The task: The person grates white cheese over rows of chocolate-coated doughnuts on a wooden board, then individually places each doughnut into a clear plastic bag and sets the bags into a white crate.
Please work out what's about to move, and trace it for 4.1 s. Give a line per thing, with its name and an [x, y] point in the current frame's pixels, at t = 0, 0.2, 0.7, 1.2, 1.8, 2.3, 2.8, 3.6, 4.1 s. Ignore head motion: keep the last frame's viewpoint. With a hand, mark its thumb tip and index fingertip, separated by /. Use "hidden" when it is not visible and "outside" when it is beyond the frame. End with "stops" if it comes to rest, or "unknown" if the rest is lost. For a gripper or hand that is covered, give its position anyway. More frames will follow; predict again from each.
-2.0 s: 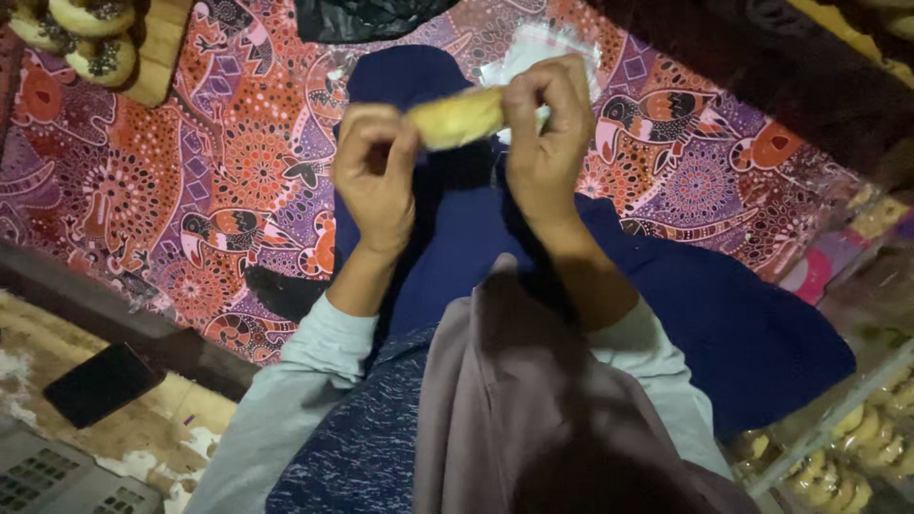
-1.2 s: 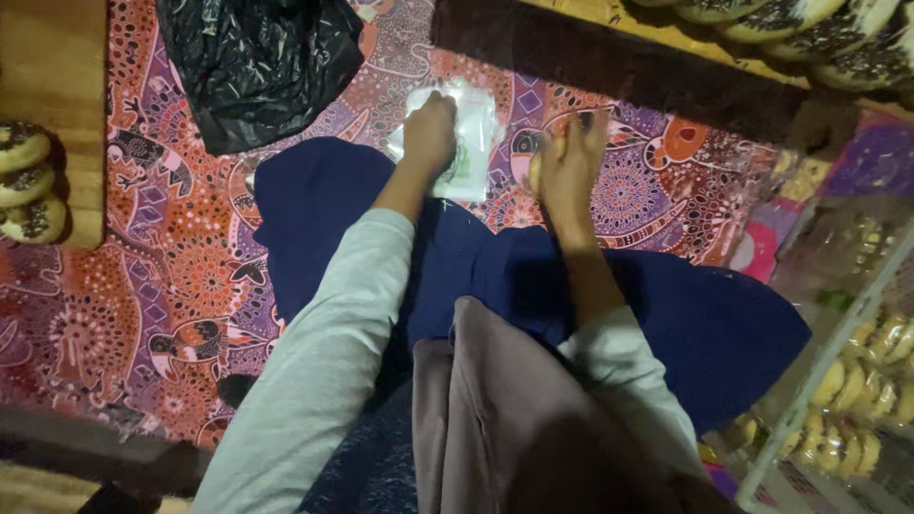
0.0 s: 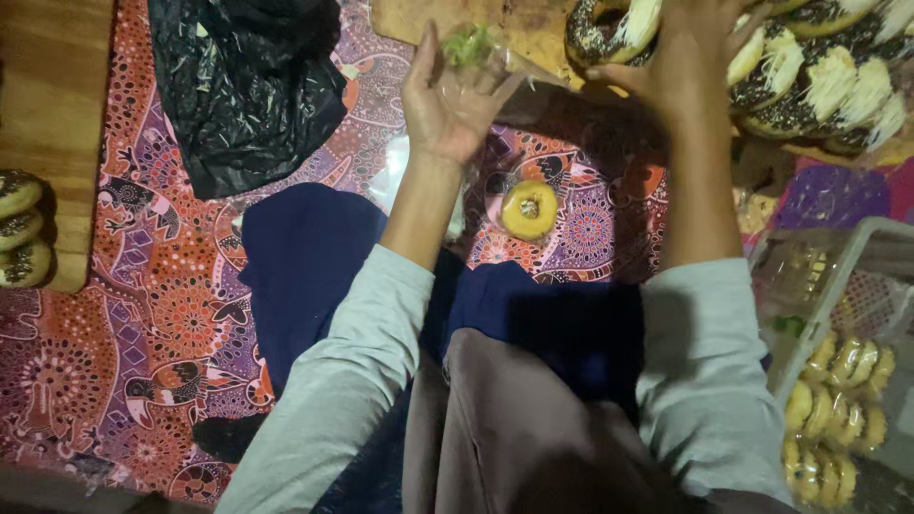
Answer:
chocolate and cheese doughnut: [611, 29] [612, 54] [497, 74] [390, 221] [324, 303] [361, 289] [347, 310] [485, 204] [485, 204]
clear plastic bag with green logo: [471, 69] [453, 64] [485, 70] [375, 230] [305, 311] [354, 294] [341, 315] [485, 204] [485, 204]
clear plastic bag with green logo: hidden hidden [413, 195] [413, 195] [413, 195] [413, 195] [413, 195] [445, 181] [433, 157]
left hand: [430, 43]/[462, 35] [404, 47]/[439, 26] [515, 121]/[490, 83] [380, 237]/[381, 219] [323, 264]/[325, 254] [293, 256]/[297, 231] [324, 296]/[327, 314] [438, 162]/[444, 158] [410, 99]/[386, 67]
right hand: [602, 74]/outside [582, 106]/[662, 31] [485, 114]/[536, 48] [400, 230]/[399, 201] [338, 250]/[320, 230] [401, 252]/[382, 242] [391, 259]/[413, 272] [525, 147]/[553, 122] [452, 144]/[461, 112]

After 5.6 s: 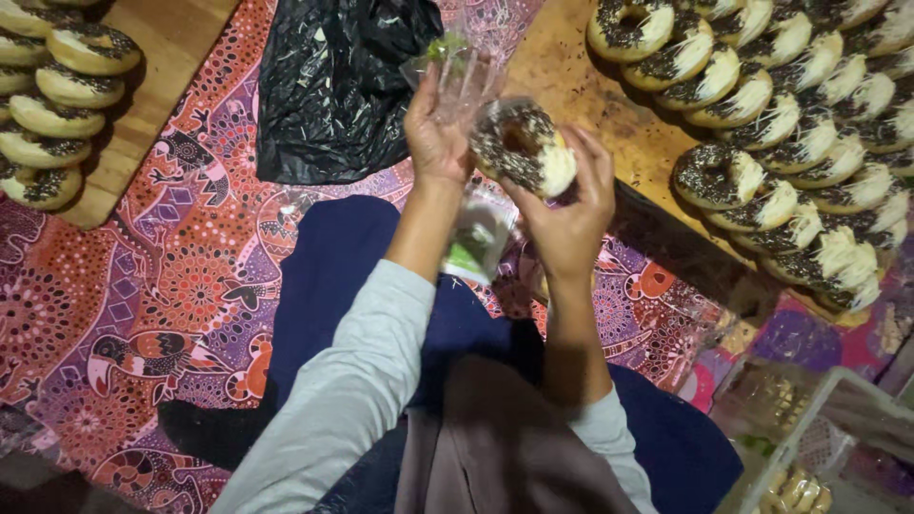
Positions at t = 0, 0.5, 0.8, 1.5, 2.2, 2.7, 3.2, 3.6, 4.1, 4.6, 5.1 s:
chocolate and cheese doughnut: [523, 147] [566, 196] [586, 220] [486, 314] [557, 180] [544, 177] [534, 178] [449, 241] [377, 320] [375, 312] [392, 328]
clear plastic bag with green logo: [457, 79] [486, 94] [485, 114] [519, 139] [561, 185] [547, 183] [536, 194] [447, 271] [360, 339] [354, 326] [385, 336]
left hand: [428, 61]/[457, 43] [448, 79]/[473, 58] [458, 96]/[484, 76] [499, 109]/[521, 101] [579, 210]/[564, 166] [529, 183]/[551, 166] [543, 269]/[539, 255] [466, 333]/[466, 290] [353, 285]/[361, 273] [337, 292]/[345, 279] [357, 290]/[372, 287]
right hand: [505, 182]/[559, 129] [553, 244]/[609, 198] [563, 267]/[632, 219] [520, 375]/[500, 307] [558, 241]/[616, 195] [547, 233]/[593, 185] [566, 236]/[581, 183] [469, 291]/[475, 234] [371, 320]/[378, 312] [437, 277]/[430, 246] [420, 289]/[407, 286]

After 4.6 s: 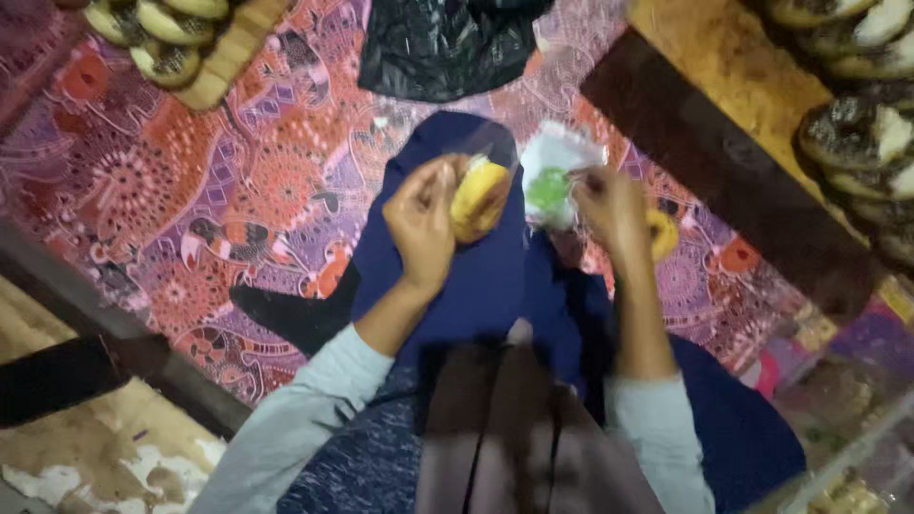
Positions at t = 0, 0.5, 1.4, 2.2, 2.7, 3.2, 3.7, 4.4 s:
doughnut in clear bag: [634, 245] [634, 245] hidden hidden [667, 256] [777, 268] outside outside
chocolate and cheese doughnut: [658, 233] [658, 233] [658, 233] [660, 238] [662, 241] [751, 252] outside outside
clear plastic bag with green logo: [658, 233] [658, 233] [658, 233] [661, 238] [662, 241] [752, 252] outside outside
chocolate and cheese doughnut: [480, 198] [493, 226] [658, 233] [697, 233] [695, 231] [777, 245] outside outside
clear plastic bag with green logo: [481, 190] [493, 220] [658, 233] [697, 233] [695, 231] [777, 245] outside outside
clear plastic bag with green logo: [557, 174] [557, 174] [557, 174] [557, 174] [557, 174] [557, 174] [557, 174] [653, 176]
left hand: [453, 165]/[461, 154] [462, 176]/[474, 178] [602, 218]/[590, 222] [689, 234]/[673, 219] [697, 222]/[686, 214] [752, 247]/[750, 225] [761, 287]/[766, 231] [710, 182]/[720, 184]
right hand: [547, 175]/[546, 141] [526, 186]/[509, 183] [667, 226]/[658, 218] [716, 261]/[716, 255] [695, 250]/[686, 250] [763, 280]/[784, 278] outside outside

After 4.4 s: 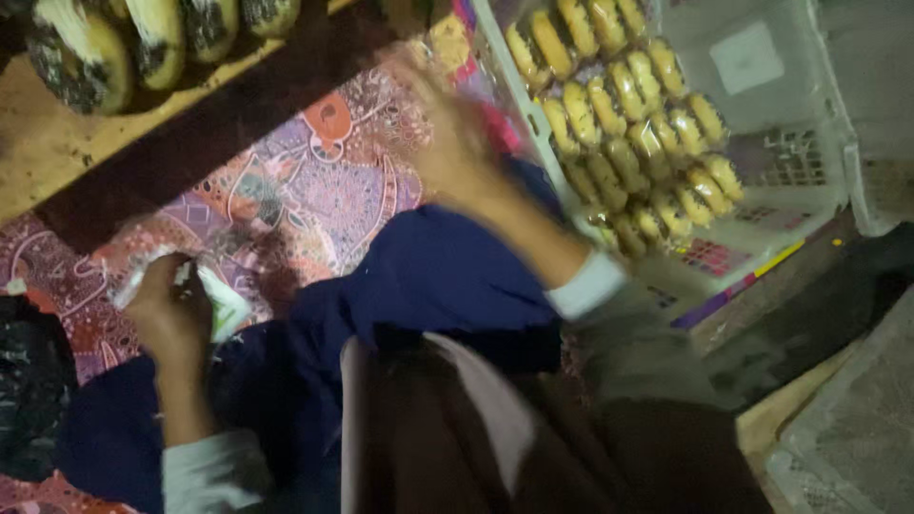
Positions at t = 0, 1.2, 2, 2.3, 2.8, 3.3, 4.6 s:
chocolate and cheese doughnut: hidden [48, 134] [17, 288] outside outside outside outside
clear plastic bag with green logo: [200, 293] [80, 224] [40, 266] [29, 274] [69, 497] outside outside
left hand: [186, 277]/[189, 269] outside outside/[25, 212] [160, 302]/[64, 321] outside outside outside
right hand: [377, 147]/[408, 65] [143, 157]/[121, 77] [111, 294]/[55, 217] [108, 276]/[44, 235] [106, 474]/[77, 454] outside [101, 465]/[137, 453]

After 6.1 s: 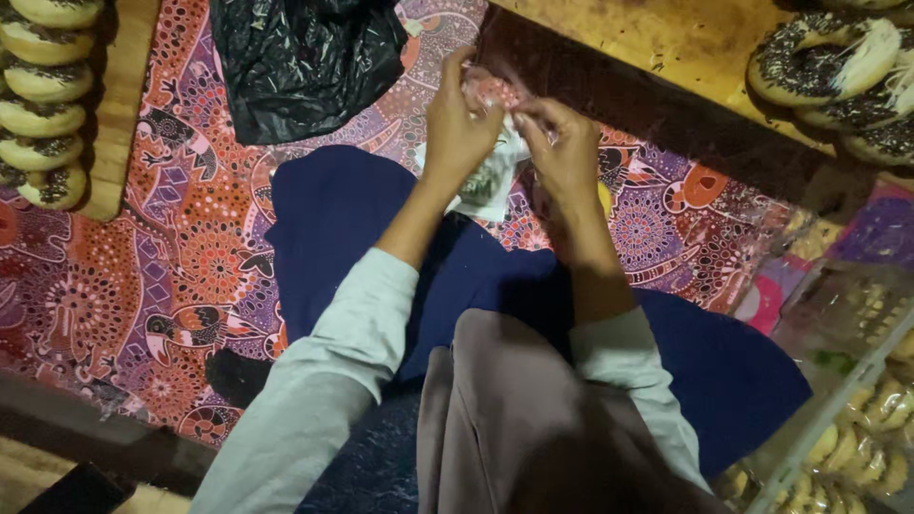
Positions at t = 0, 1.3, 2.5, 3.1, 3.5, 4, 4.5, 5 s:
chocolate and cheese doughnut: hidden outside [480, 11] [375, 246] [392, 232] [408, 228] [403, 242] [532, 186]
clear plastic bag with green logo: [488, 136] outside [476, 26] [369, 236] [385, 226] [405, 225] [402, 243] [532, 186]
left hand: [497, 104]/[471, 53] outside [502, 131]/[424, 51] [326, 210]/[338, 201] [341, 212]/[343, 198] [296, 199]/[314, 169] [352, 255]/[354, 271] [496, 210]/[487, 201]
right hand: [525, 116]/[525, 101] [546, 1]/outside [451, 70]/outside [339, 235]/[355, 233] [359, 192]/[339, 166] [422, 213]/[406, 195] [417, 224]/[440, 243] [553, 167]/[547, 174]

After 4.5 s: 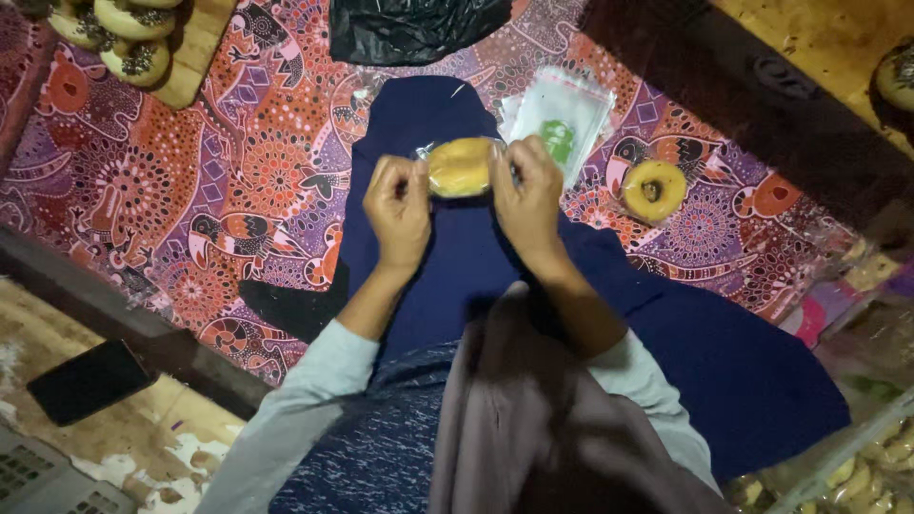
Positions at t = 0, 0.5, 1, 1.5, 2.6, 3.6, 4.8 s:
chocolate and cheese doughnut: [461, 167] [587, 150] [631, 117] stops
clear plastic bag with green logo: [461, 167] [587, 150] [631, 117] stops
chocolate and cheese doughnut: hidden hidden hidden hidden outside outside [461, 139]
clear plastic bag with green logo: [560, 124] [560, 124] [561, 102] [637, 63] outside outside [465, 131]
left hand: [424, 156]/[421, 175] [565, 152]/[559, 140] [565, 84]/[577, 75] [638, 15]/outside outside outside [435, 96]/[445, 95]
right hand: [496, 138]/[513, 165] [625, 125]/[611, 136] [686, 81]/[713, 56] [689, 52]/[702, 9] outside [693, 10]/outside [496, 101]/[509, 78]

